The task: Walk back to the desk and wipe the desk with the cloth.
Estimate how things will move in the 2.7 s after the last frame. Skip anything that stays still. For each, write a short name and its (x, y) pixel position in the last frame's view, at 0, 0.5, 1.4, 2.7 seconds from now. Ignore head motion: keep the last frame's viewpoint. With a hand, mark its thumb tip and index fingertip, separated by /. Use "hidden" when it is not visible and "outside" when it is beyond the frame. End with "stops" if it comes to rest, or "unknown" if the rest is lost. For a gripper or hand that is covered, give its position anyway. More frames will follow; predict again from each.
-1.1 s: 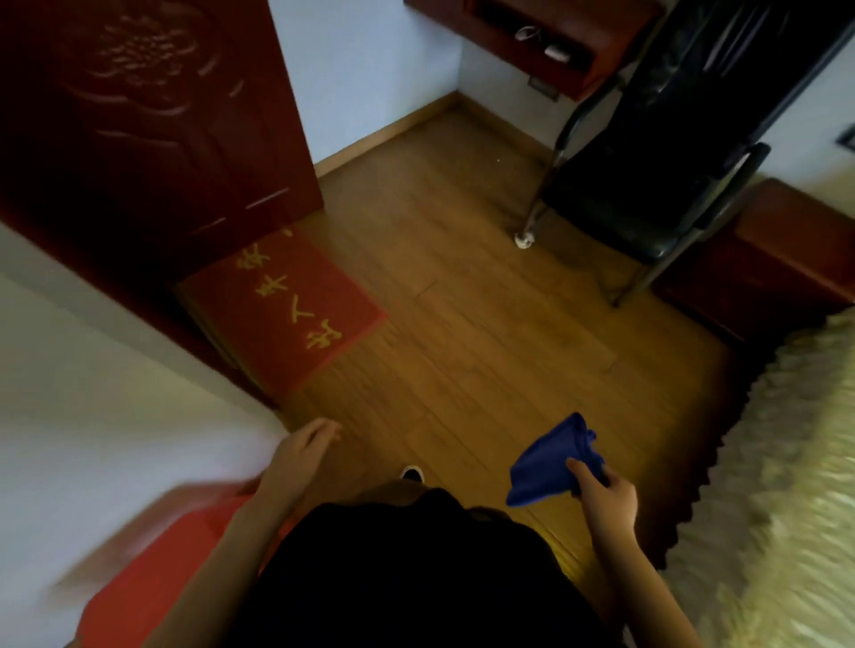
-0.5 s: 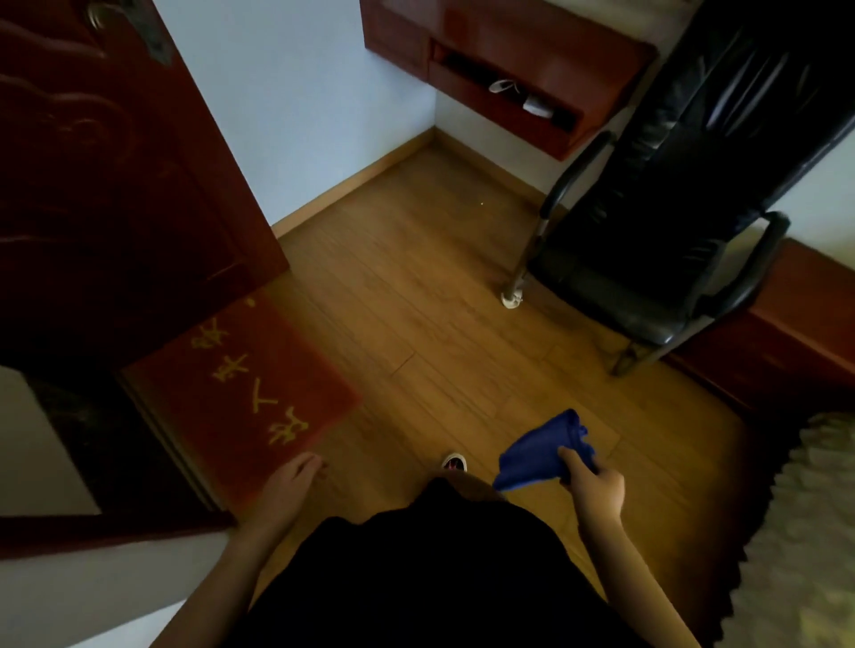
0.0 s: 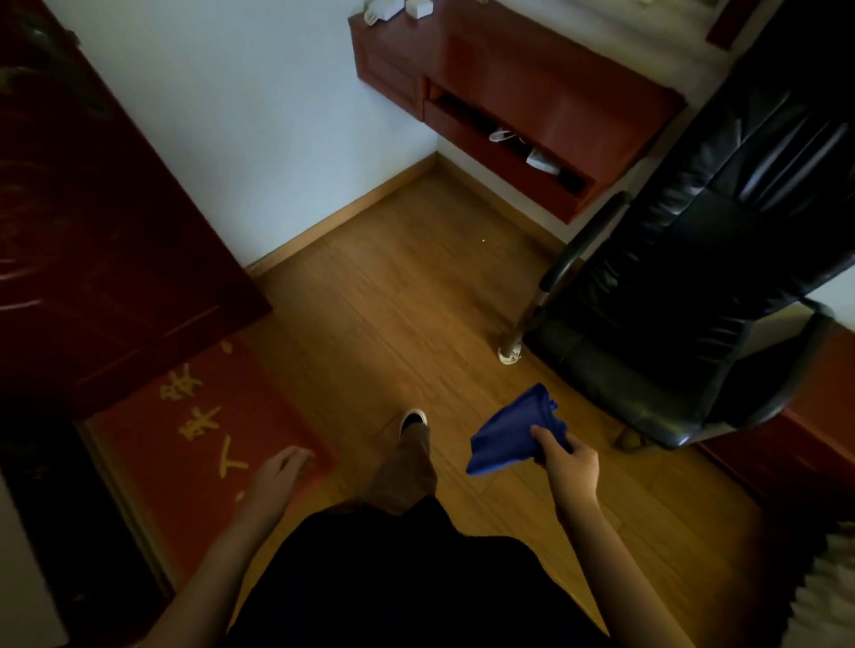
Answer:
blue cloth: (516, 432) (562, 284) (567, 55) (607, 85)
left hand: (307, 450)/(320, 457) (392, 248)/(402, 255) (461, 88)/(468, 93) (517, 99)/(524, 91)
right hand: (535, 425)/(537, 431) (577, 278)/(578, 283) (580, 40)/(578, 65) (586, 82)/(602, 77)

